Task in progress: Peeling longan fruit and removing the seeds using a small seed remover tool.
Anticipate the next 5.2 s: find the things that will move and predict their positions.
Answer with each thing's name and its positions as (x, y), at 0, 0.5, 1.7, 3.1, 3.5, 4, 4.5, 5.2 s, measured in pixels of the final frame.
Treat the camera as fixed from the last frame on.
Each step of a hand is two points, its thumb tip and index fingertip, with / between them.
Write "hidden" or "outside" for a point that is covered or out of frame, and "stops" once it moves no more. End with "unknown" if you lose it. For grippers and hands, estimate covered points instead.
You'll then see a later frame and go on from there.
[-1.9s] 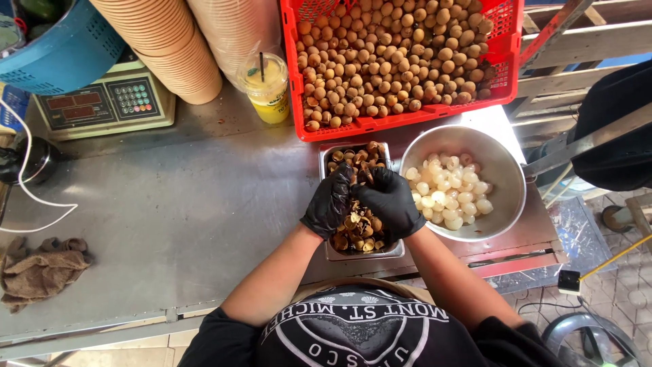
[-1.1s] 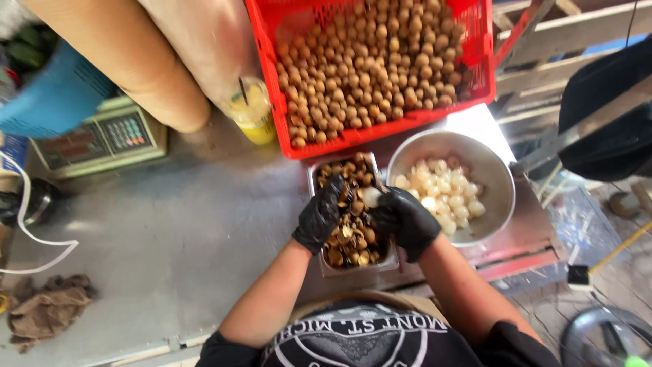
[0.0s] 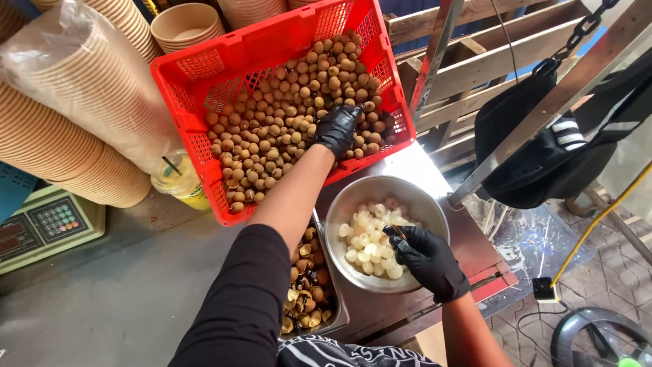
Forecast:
small seed remover tool: (399, 233) (346, 243) (287, 259) (280, 280) (269, 290) (270, 303) (272, 301) hidden
longan fruit: hidden (303, 211) (264, 273) (259, 279) (261, 285) (274, 289) (272, 290) (288, 282)
left hand: (352, 118)/(360, 109) (294, 216)/(308, 198) (256, 282)/(254, 255) (262, 290)/(260, 270) (261, 290)/(254, 273) (271, 276)/(275, 279) (268, 290)/(273, 277) (285, 266)/(295, 273)
right hand: (396, 245)/(389, 231) (356, 264)/(346, 241) (305, 275)/(287, 256) (302, 299)/(292, 278) (284, 303)/(281, 290) (282, 316)/(282, 301) (280, 312)/(281, 304) (303, 287)/(300, 290)

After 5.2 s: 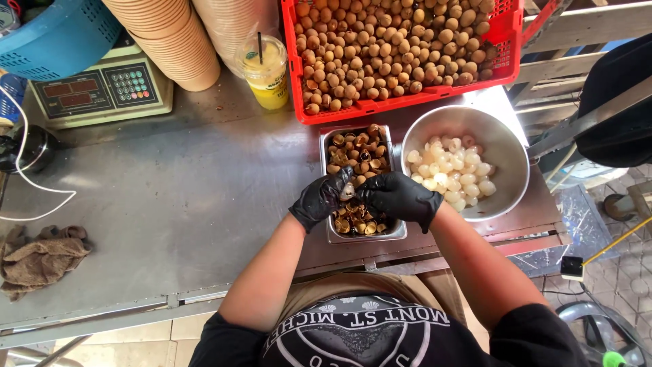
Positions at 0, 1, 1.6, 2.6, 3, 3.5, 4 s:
small seed remover tool: hidden (389, 162) (409, 169) (456, 191) (425, 188) (393, 189) (380, 189)
longan fruit: (347, 191) (363, 176) (407, 180) hidden hidden hidden hidden
longan fruit: hidden hidden hidden hidden (374, 69) (367, 169) (368, 180)
left hand: (347, 176)/(351, 187) (348, 177)/(350, 170) (346, 175)/(339, 162) (387, 37)/(397, 29) (374, 78)/(373, 55) (361, 174)/(377, 153) (355, 181)/(368, 168)
right hand: (366, 196)/(359, 199) (375, 172)/(372, 168) (412, 182)/(411, 170) (448, 207)/(446, 179) (435, 201)/(421, 180) (408, 211)/(397, 190) (399, 219)/(380, 174)

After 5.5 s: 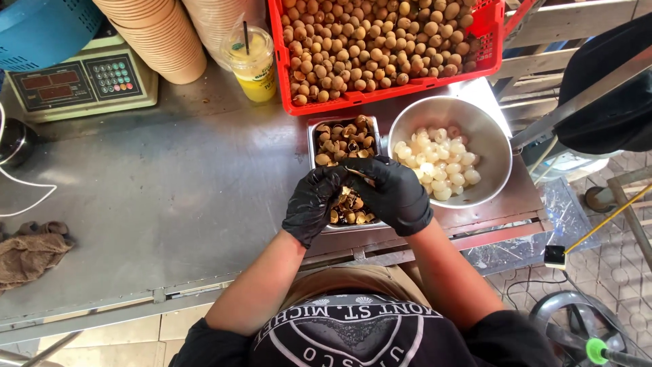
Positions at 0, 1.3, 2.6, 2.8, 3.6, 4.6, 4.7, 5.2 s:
small seed remover tool: (361, 175) (347, 175) (343, 187) (342, 185) (358, 165) (364, 166) (379, 161) (462, 151)
longan fruit: (342, 173) (336, 169) (337, 180) (335, 181) (346, 169) (346, 175) (364, 171) hidden
left hand: (336, 177)/(341, 171) (334, 179)/(333, 160) (328, 175)/(333, 174) (330, 174)/(333, 164) (342, 176)/(343, 163) (329, 178)/(325, 164) (327, 177)/(323, 163) (341, 122)/(342, 114)
right hand: (348, 182)/(346, 162) (356, 194)/(351, 179) (352, 199)/(352, 193) (350, 197)/(347, 190) (354, 177)/(349, 163) (351, 184)/(352, 171) (368, 171)/(366, 161) (454, 169)/(466, 136)

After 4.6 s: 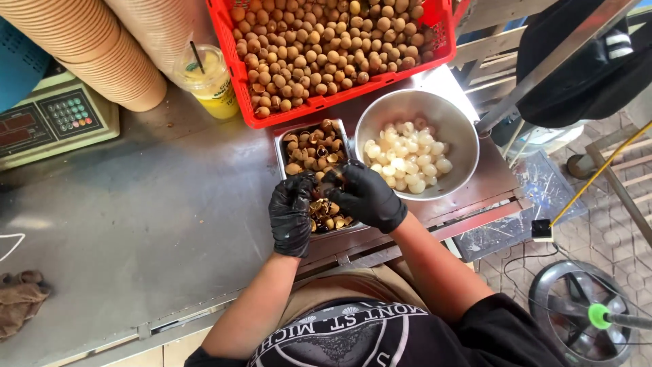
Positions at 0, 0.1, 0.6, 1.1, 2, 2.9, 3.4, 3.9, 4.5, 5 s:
small seed remover tool: (339, 175) (354, 168) (437, 146) (399, 164) (328, 190) (332, 190) (340, 178) (332, 189) (324, 195) (316, 204)
longan fruit: (324, 186) (341, 180) hidden hidden hidden hidden hidden hidden hidden hidden
longan fruit: hidden hidden hidden (324, 94) (322, 183) (315, 190) (323, 195) (311, 188) (309, 194) (310, 202)
left hand: (308, 190)/(302, 177) (305, 189)/(300, 177) (313, 133)/(313, 125) (322, 98)/(331, 88) (316, 184)/(327, 179) (300, 186)/(319, 176) (316, 208)/(319, 188) (305, 192)/(308, 174) (307, 208)/(305, 186) (305, 193)/(312, 196)
right hand: (329, 194)/(329, 181) (345, 179)/(342, 169) (431, 165)/(438, 131) (414, 181)/(404, 158) (351, 220)/(323, 184) (344, 204)/(326, 187) (337, 193)/(334, 185) (351, 203)/(345, 190) (353, 188)/(337, 186) (328, 220)/(315, 201)

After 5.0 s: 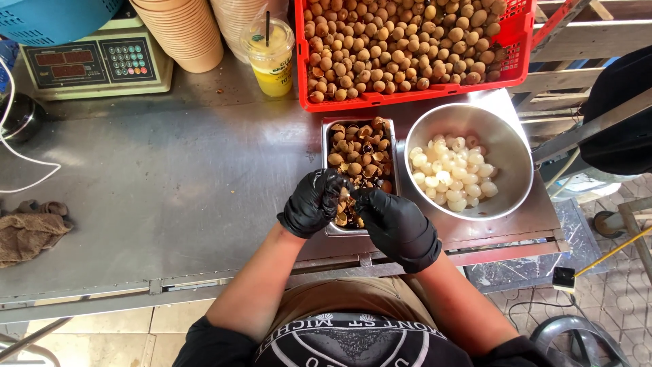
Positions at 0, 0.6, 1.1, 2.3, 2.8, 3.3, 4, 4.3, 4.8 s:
small seed remover tool: (354, 194) (352, 195) (352, 198) (367, 183) hidden hidden hidden hidden (365, 177)
longan fruit: (343, 192) (344, 190) (346, 195) (356, 184) (358, 192) (354, 195) (354, 192) (357, 188) (351, 180)
left hand: (341, 181)/(346, 186) (335, 187)/(341, 178) (343, 194)/(357, 188) (356, 189)/(360, 170) (355, 196)/(364, 178) (356, 197)/(364, 179) (347, 186)/(353, 169) (343, 179)/(351, 173) (353, 184)/(357, 176)
right hand: (361, 212)/(354, 190) (362, 207)/(363, 200) (364, 215)/(364, 211) (370, 194)/(362, 191) (372, 206)/(357, 184) (371, 203)/(356, 185) (373, 197)/(363, 193) (373, 192)/(366, 190) (380, 176)/(368, 173)

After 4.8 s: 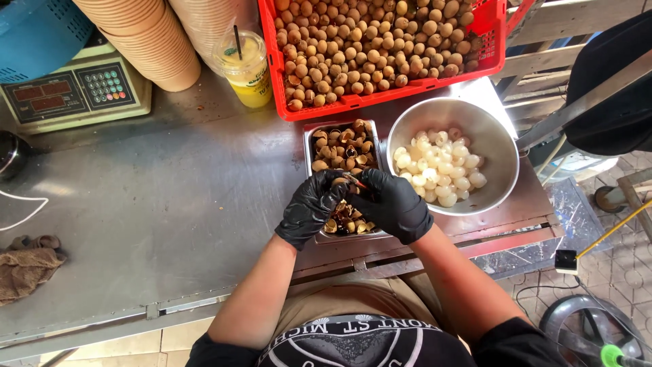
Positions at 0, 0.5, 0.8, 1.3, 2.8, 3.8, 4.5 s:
small seed remover tool: (354, 180) (451, 165) (468, 179) (464, 184) (357, 182) (361, 191) (343, 184)
longan fruit: hidden hidden hidden hidden (344, 180) (346, 183) (331, 180)
left hand: (343, 189)/(347, 180) (362, 192)/(360, 162) (313, 101)/(318, 95) (318, 70)/(314, 73) (340, 189)/(346, 175) (347, 190)/(351, 172) (334, 192)/(330, 175)
right hand: (369, 178)/(357, 176) (446, 180)/(454, 162) (458, 192)/(466, 186) (456, 201)/(458, 186) (381, 196)/(354, 167) (375, 210)/(368, 192) (353, 202)/(348, 186)

